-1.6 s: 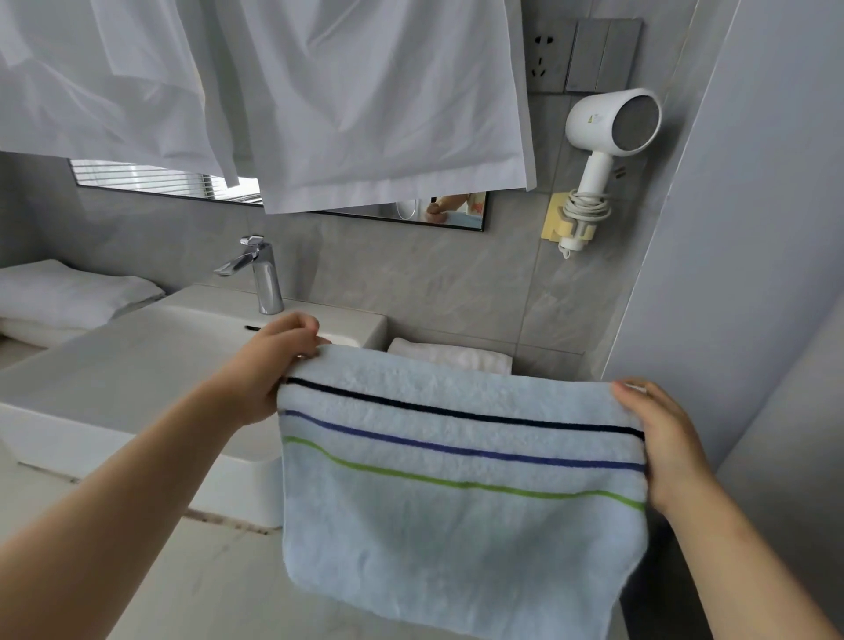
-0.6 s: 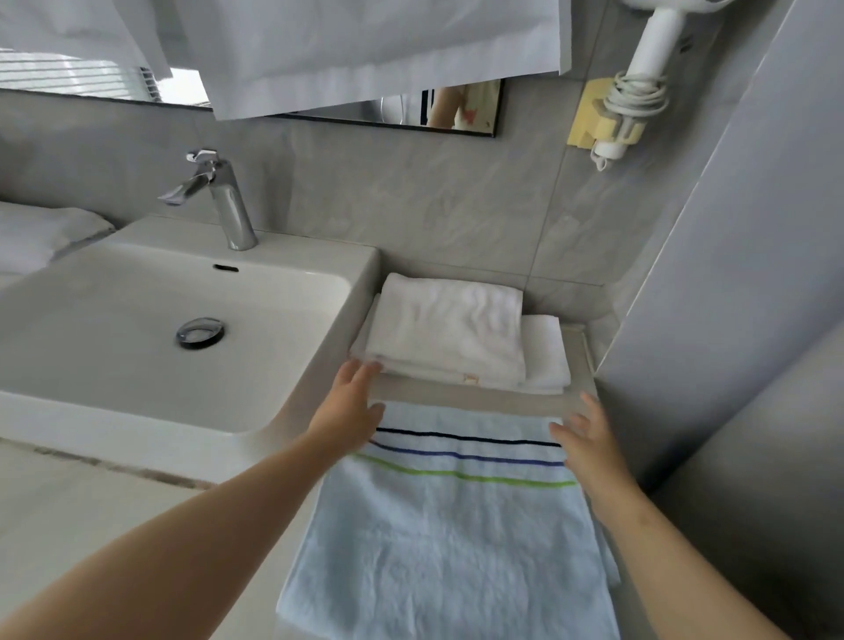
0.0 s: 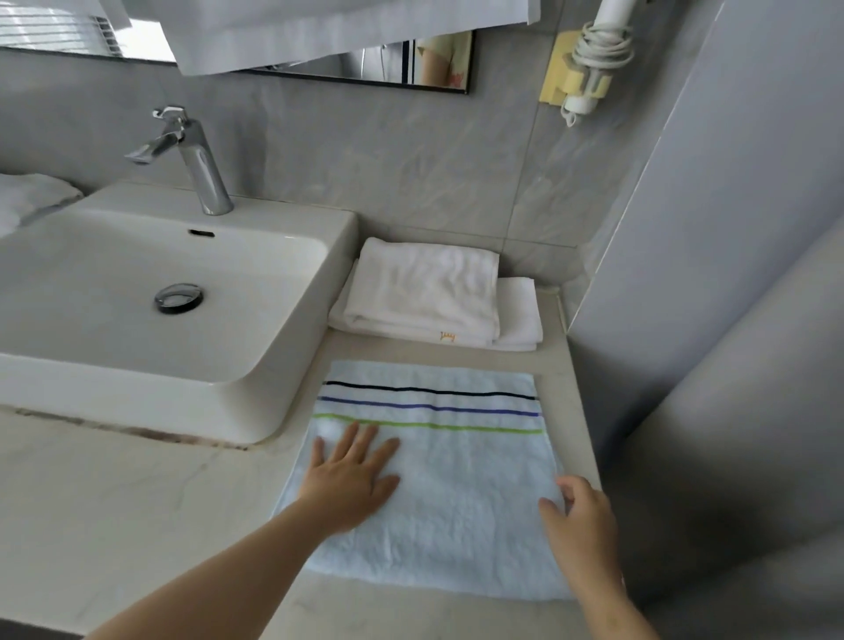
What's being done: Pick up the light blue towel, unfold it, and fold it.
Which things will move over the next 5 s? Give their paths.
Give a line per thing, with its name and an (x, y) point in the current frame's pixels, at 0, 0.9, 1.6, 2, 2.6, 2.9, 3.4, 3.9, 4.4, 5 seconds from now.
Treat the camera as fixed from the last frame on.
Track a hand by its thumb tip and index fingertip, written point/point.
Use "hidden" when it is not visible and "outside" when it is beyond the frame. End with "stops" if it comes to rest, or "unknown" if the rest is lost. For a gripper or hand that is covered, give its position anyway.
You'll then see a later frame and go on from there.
light blue striped towel: (435, 475) (424, 484) (427, 510) (429, 543) (427, 556) (415, 558) (416, 553) (414, 542) (411, 536) (413, 515)
left hand: (405, 475)/(395, 429) (291, 562)/(302, 523) (253, 484)/(247, 469) (267, 620)/(243, 599) (267, 635)/(246, 620) (238, 596)/(231, 599) (263, 579)/(242, 596) outside/(343, 576) (254, 571)/(271, 564) (258, 440)/(268, 454)
right hand: (543, 505)/(549, 483) (552, 586)/(550, 583) (597, 506)/(601, 485) outside/(587, 635) outside outside/(554, 627) (558, 620)/(552, 622) outside outside (567, 534)/(570, 535)

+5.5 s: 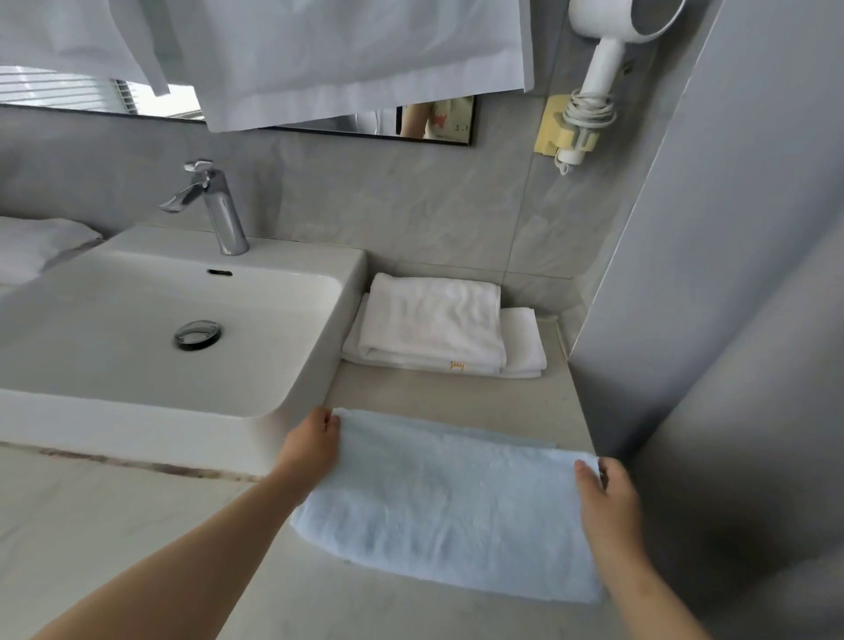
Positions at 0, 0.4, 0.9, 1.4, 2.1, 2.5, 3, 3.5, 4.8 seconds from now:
light blue striped towel: (451, 504) (454, 475) (453, 478) (453, 482) (456, 479) (458, 473) (454, 470) (457, 476) (458, 298)
left hand: (330, 412)/(333, 421) (338, 401)/(338, 411) (360, 413)/(346, 405) (350, 405)/(351, 410) (358, 403)/(364, 392) (434, 456)/(433, 419) (388, 440)/(390, 415) (380, 450)/(328, 448) (370, 277)/(362, 284)
right hand: (578, 462)/(581, 468) (558, 430)/(560, 443) (546, 441)/(545, 445) (553, 437)/(549, 446) (560, 443)/(555, 443) (500, 471)/(503, 447) (511, 455)/(510, 425) (521, 467)/(568, 449) (529, 298)/(532, 309)

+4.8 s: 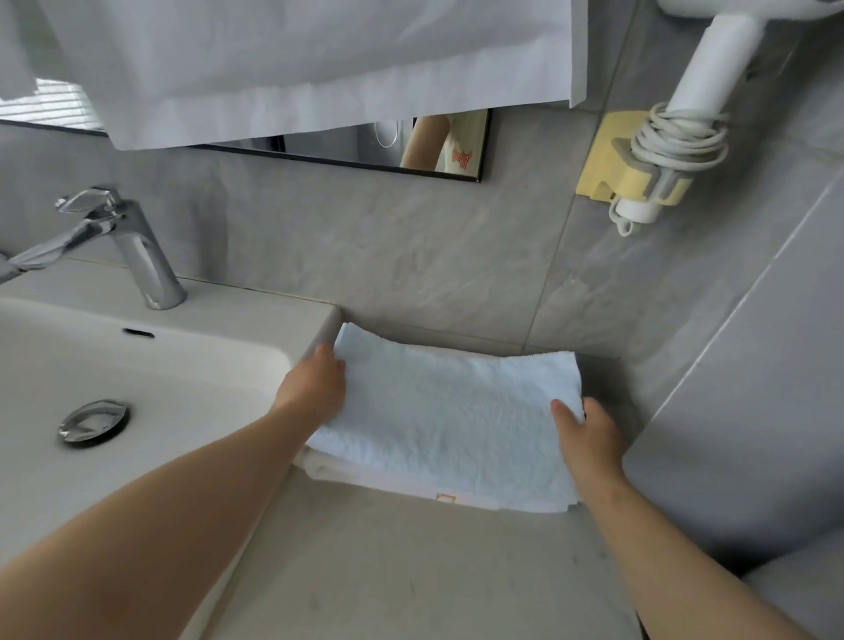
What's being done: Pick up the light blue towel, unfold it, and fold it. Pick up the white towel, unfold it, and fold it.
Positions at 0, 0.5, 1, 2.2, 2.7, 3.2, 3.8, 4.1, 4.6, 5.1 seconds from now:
light blue striped towel: (448, 416) (442, 428) (444, 423) (437, 375) stops
left hand: (334, 355)/(325, 361) (326, 383)/(326, 337) (331, 390)/(341, 340) outside unknown
right hand: (557, 400)/(561, 416) (544, 417)/(545, 423) (553, 405)/(553, 407) outside outside outside outside outside outside outside

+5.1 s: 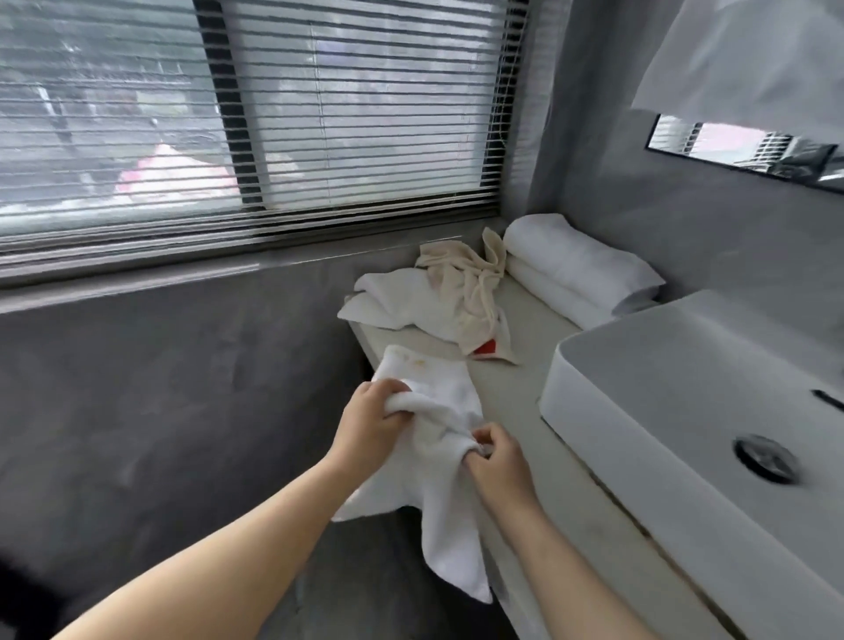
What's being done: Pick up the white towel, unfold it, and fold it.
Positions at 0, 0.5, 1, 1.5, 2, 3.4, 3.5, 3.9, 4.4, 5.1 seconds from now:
white towel with gold hotel lettering: (429, 449) outside outside outside outside outside outside outside outside outside
left hand: (404, 402)/(412, 390) (608, 606)/(623, 599) outside outside outside outside outside outside outside outside
right hand: (462, 446)/(465, 447) outside outside outside outside outside outside outside outside outside

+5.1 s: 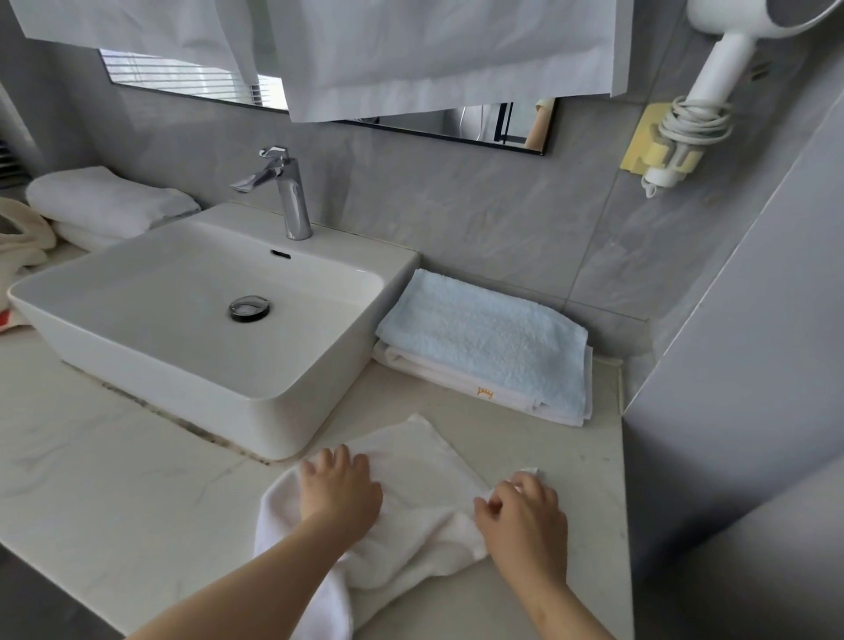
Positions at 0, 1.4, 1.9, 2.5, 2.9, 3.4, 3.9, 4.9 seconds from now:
white towel with gold hotel lettering: (396, 521) (434, 492) (434, 483) (417, 512) (370, 561) (346, 590) (342, 595) (354, 607)
left hand: (379, 472)/(364, 451) (426, 459)/(412, 421) (431, 452)/(413, 411) (376, 526)/(377, 498) (302, 581)/(312, 540) (301, 596)/(303, 556) (285, 582)/(268, 588) (248, 559)/(249, 542)
right hand: (468, 519)/(486, 522) (478, 480)/(474, 440) (477, 465)/(478, 432) (456, 558)/(476, 529) outside/(450, 635) outside (409, 636)/(406, 626) outside/(452, 638)

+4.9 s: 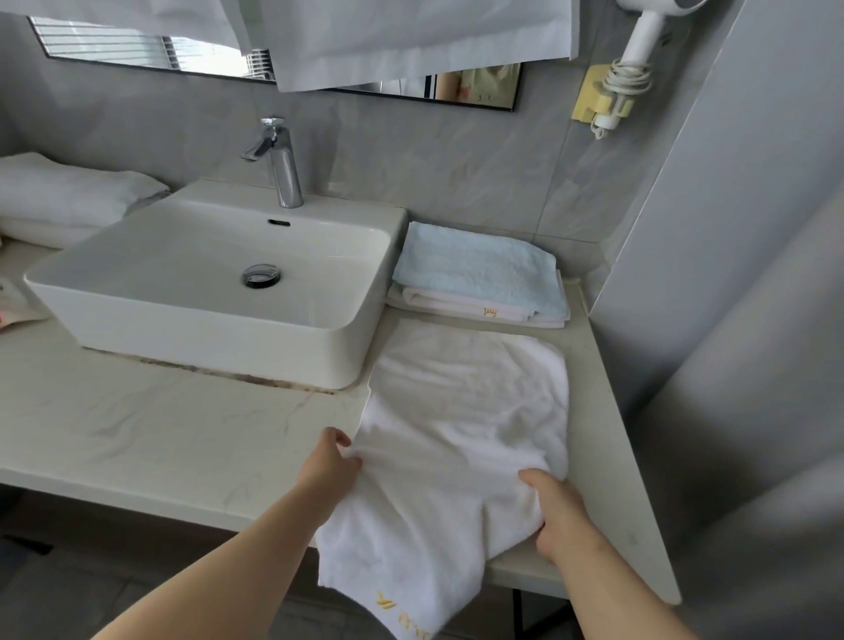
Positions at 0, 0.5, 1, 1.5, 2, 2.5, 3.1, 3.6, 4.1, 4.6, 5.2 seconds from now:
white towel with gold hotel lettering: (448, 462) (444, 458) (445, 441) (443, 445) (442, 439) (432, 437) (440, 426) (457, 405) (455, 419) (458, 427) (449, 435)
left hand: (352, 454)/(347, 444) (338, 461)/(367, 452) (364, 401)/(359, 379) (399, 466)/(401, 431) (398, 453)/(383, 413) (399, 496)/(400, 471) (378, 494)/(414, 482) (400, 428)/(419, 437) (353, 425)/(350, 420) (360, 453)/(359, 448) (371, 434)/(365, 434)
right hand: (515, 478)/(518, 469) (509, 456)/(515, 461) (544, 411)/(550, 401) (519, 449)/(544, 413) (520, 480)/(516, 449) (442, 537)/(454, 471) (485, 517)/(469, 480) (548, 439)/(542, 435) (572, 414)/(578, 427) (540, 483)/(535, 467) (529, 472)/(531, 472)

